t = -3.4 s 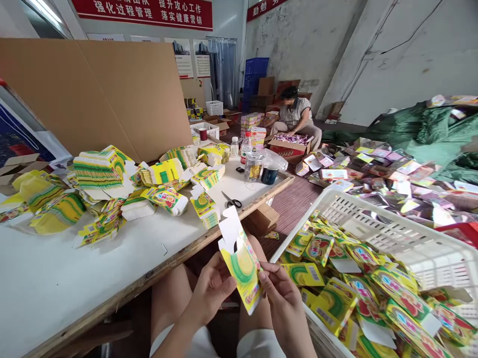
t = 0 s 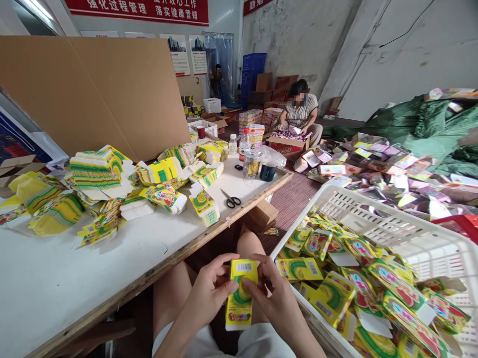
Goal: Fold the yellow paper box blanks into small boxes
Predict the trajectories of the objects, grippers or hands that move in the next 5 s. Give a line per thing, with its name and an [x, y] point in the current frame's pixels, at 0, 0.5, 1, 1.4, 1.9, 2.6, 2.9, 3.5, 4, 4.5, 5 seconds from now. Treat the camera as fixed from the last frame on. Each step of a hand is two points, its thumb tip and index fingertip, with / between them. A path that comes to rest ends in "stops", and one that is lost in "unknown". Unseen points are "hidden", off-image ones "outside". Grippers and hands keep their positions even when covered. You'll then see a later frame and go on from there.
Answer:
yellow paper box: [241, 293] [246, 294] [367, 243] stops
yellow paper box: [201, 202] [201, 202] [201, 202] [203, 205] [242, 266] [242, 257] [245, 261] [247, 304] [246, 290] [247, 292] [278, 257]
left hand: [239, 284]/[241, 258] [244, 284]/[243, 259] [198, 208]/[193, 206] [204, 224]/[203, 232] [237, 274]/[249, 255] [236, 257]/[228, 244] [237, 264]/[227, 242] [242, 296]/[241, 272] [239, 283]/[243, 258] [242, 284]/[246, 258] [234, 255]/[233, 236]
right hand: [248, 276]/[247, 262] [255, 268]/[252, 264] [295, 262]/[297, 259] [275, 262]/[274, 259] [254, 271]/[248, 263] [250, 271]/[248, 275] [250, 272]/[253, 250] [259, 272]/[257, 280] [257, 275]/[250, 262] [251, 277]/[252, 259] [286, 260]/[290, 253]

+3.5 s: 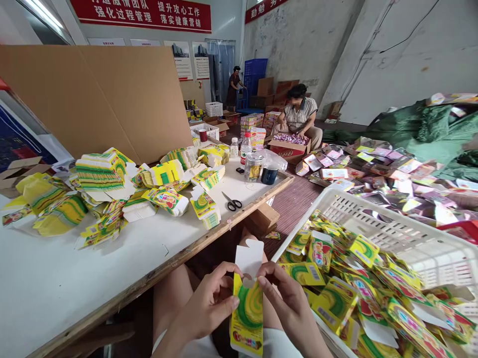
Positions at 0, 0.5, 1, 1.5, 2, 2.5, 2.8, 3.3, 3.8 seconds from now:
yellow paper box: [248, 306] [247, 293] [248, 295] [279, 261] hidden hidden hidden hidden hidden
yellow paper box: [202, 205] [202, 205] [202, 205] [202, 205] [202, 202] [254, 247] [247, 263] [241, 263] [243, 274]
left hand: [243, 299]/[242, 275] [240, 286]/[243, 261] [242, 287]/[247, 261] [235, 257]/[234, 239] [202, 209]/[197, 217] [249, 265]/[246, 273] [241, 268]/[257, 246] [239, 262]/[247, 254] [242, 262]/[245, 264]
right hand: [260, 275]/[258, 283] [258, 278]/[251, 265] [252, 280]/[253, 262] [287, 264]/[291, 257] [293, 263]/[292, 261] [261, 259]/[263, 251] [256, 271]/[256, 259] [248, 276]/[246, 276] [248, 273]/[249, 270]

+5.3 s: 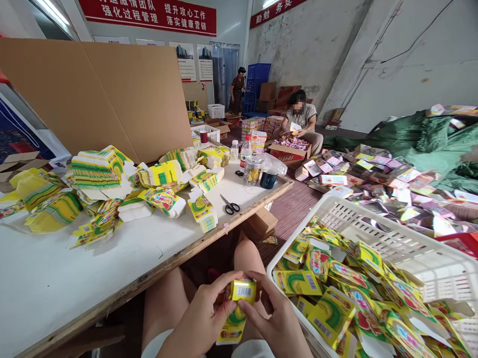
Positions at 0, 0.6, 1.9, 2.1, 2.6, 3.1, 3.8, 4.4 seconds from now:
yellow paper box: [238, 307] [235, 310] [265, 294] [372, 254] hidden hidden hidden hidden
yellow paper box: [200, 207] [200, 207] [200, 207] [200, 207] [194, 207] [232, 291] [239, 288] [240, 284]
left hand: [232, 302]/[243, 273] [236, 301]/[242, 276] [210, 244]/[207, 232] [194, 213]/[184, 209] [196, 217]/[195, 228] [225, 284]/[244, 267] [237, 295]/[249, 272] [233, 279]/[228, 262]
right hand: [242, 298]/[241, 277] [245, 303]/[241, 278] [289, 274]/[287, 269] [346, 290]/[345, 284] [267, 274]/[264, 271] [245, 290]/[246, 282] [247, 288]/[240, 278] [245, 288]/[245, 289]

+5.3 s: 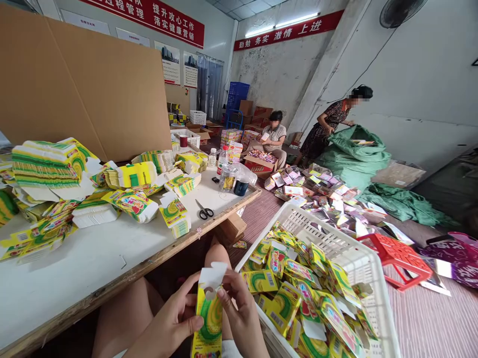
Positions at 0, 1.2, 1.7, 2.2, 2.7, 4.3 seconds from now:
yellow paper box: [208, 316] [204, 307] [206, 308] [205, 310] [244, 280] [335, 272]
yellow paper box: [173, 211] [173, 211] [173, 211] [173, 211] [173, 211] [202, 286]
left hand: [205, 312]/[205, 270] [199, 309]/[206, 275] [202, 309]/[209, 274] [204, 305]/[209, 275] [204, 272]/[207, 252] [202, 278]/[214, 266]
right hand: [221, 285]/[217, 271] [210, 296]/[209, 279] [209, 297]/[210, 276] [210, 291]/[208, 277] [252, 278]/[253, 273] [214, 284]/[211, 278]

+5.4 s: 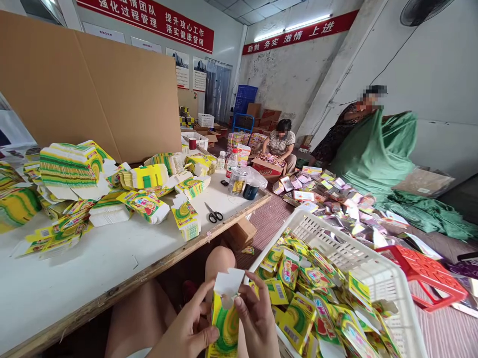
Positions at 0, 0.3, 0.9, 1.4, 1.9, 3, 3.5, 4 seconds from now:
yellow paper box: [225, 320] [219, 315] [218, 314] [280, 280] hidden hidden hidden hidden
yellow paper box: [184, 214] [184, 214] [184, 214] [184, 214] [183, 213] [221, 286] [225, 292] [221, 309]
left hand: [219, 327]/[221, 280] [220, 312]/[222, 278] [216, 317]/[218, 281] [207, 256]/[203, 236] [175, 219]/[164, 212] [223, 280]/[232, 266] [220, 278]/[217, 253] [219, 292]/[226, 274]
right hand: [240, 295]/[234, 278] [230, 298]/[228, 280] [223, 302]/[226, 283] [276, 287]/[288, 283] [261, 283]/[261, 281] [230, 290]/[226, 283] [232, 288]/[238, 272] [238, 294]/[234, 275]

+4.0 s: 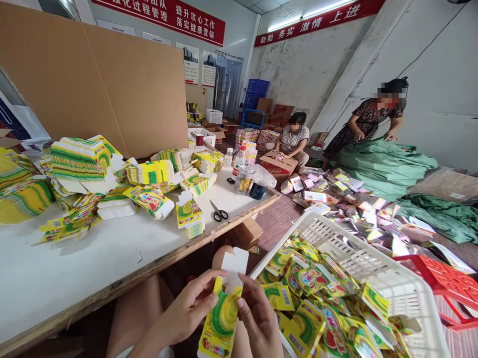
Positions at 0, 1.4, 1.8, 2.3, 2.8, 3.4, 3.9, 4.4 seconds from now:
yellow paper box: [188, 212] [188, 212] [188, 212] [188, 212] [188, 212] [235, 277] [220, 291] [228, 293]
left hand: [221, 295]/[229, 276] [222, 310]/[234, 280] [217, 310]/[232, 280] [216, 303]/[225, 274] [193, 229]/[180, 216] [226, 296]/[223, 294] [222, 289]/[231, 279] [225, 291]/[219, 258]
right hand: [241, 298]/[238, 278] [233, 297]/[230, 283] [230, 299]/[230, 285] [229, 294]/[227, 282] [293, 287]/[310, 278] [243, 287]/[245, 279] [229, 300]/[228, 289] [235, 294]/[242, 270]

